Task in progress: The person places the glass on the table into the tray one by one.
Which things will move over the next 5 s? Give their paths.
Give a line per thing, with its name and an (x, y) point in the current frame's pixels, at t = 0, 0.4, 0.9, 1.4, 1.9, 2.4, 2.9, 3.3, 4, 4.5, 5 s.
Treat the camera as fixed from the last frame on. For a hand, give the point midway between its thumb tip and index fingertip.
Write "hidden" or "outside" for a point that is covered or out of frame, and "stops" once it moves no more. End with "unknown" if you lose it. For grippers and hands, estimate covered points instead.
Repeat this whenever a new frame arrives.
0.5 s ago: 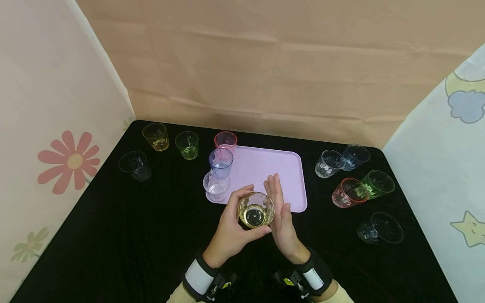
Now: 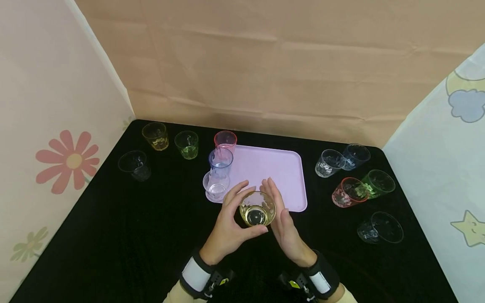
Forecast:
yellow transparent glass: (257, 210) (257, 211) (255, 211) (255, 210) (258, 212) (264, 213) (265, 209) (266, 203) (259, 179) (254, 172) (251, 165)
left hand: (266, 208) (259, 207) (257, 208) (252, 204) (217, 205) (197, 183) (206, 191) stops
right hand: (280, 192) (270, 208) (265, 209) (262, 210) (266, 212) (271, 212) (272, 208) (272, 202) (265, 181) (260, 172) (257, 165)

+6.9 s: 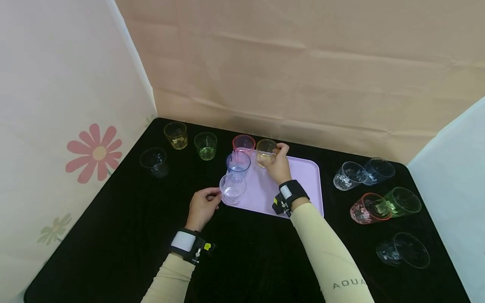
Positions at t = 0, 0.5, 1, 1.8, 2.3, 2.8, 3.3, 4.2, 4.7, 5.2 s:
right hand: (272, 153) (272, 152) (275, 153) (284, 173) (294, 198) (316, 215) (327, 227) stops

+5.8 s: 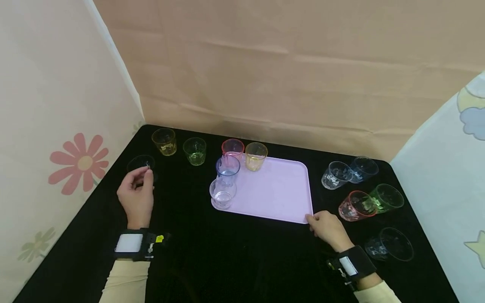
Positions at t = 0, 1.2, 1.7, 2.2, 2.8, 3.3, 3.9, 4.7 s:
smoky gray transparent glass: (142, 167) (142, 168) (141, 169) (141, 171) (158, 168) (176, 182) (194, 195) (253, 223)
left hand: (147, 169) (141, 167) (143, 167) (143, 168) (161, 167) (181, 182) (201, 197) (255, 226)
right hand: (315, 227) (315, 227) (315, 228) (315, 227) (315, 228) (315, 227) (314, 219) (296, 198)

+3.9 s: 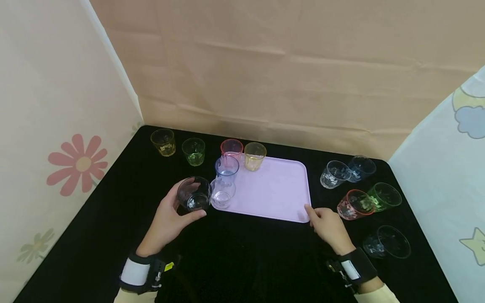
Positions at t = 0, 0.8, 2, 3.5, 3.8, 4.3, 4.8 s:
smoky gray transparent glass: (194, 194) (253, 222) (265, 226) (262, 221) (264, 218) (266, 203) (260, 191)
left hand: (201, 197) (255, 226) (260, 229) (205, 197) (211, 200) stops
right hand: (313, 218) (295, 197) (278, 216) (271, 222) (273, 221) (273, 206) (264, 191)

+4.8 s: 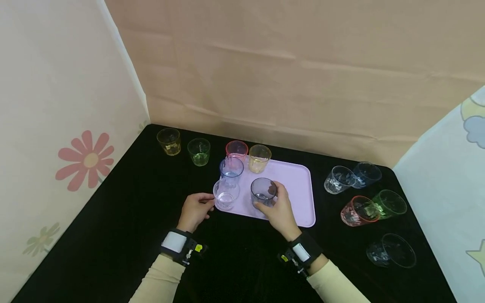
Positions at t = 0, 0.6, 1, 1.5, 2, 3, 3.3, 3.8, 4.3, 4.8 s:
smoky gray transparent glass: (264, 194) (258, 183) (256, 178) stops
right hand: (268, 194) (262, 185) (260, 180) (259, 178) (259, 178) (280, 191) (294, 205) (315, 225) (317, 232) (317, 232)

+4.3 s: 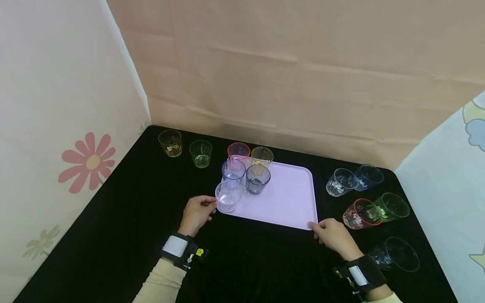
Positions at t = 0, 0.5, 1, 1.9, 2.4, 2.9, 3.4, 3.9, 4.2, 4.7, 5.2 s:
green transparent glass: (201, 154) (201, 154) (201, 154) (201, 154) (201, 154) (199, 153) (192, 157) (185, 170) (186, 183) (194, 202) (213, 222)
left hand: (219, 204) (219, 204) (208, 192) (198, 152) (200, 147) (202, 151) (194, 154) (187, 169) (190, 182) (199, 203) (221, 223)
right hand: (319, 235) (319, 235) (319, 235) (319, 235) (319, 234) (319, 234) (319, 234) (319, 234) (319, 234) (319, 234) (317, 219)

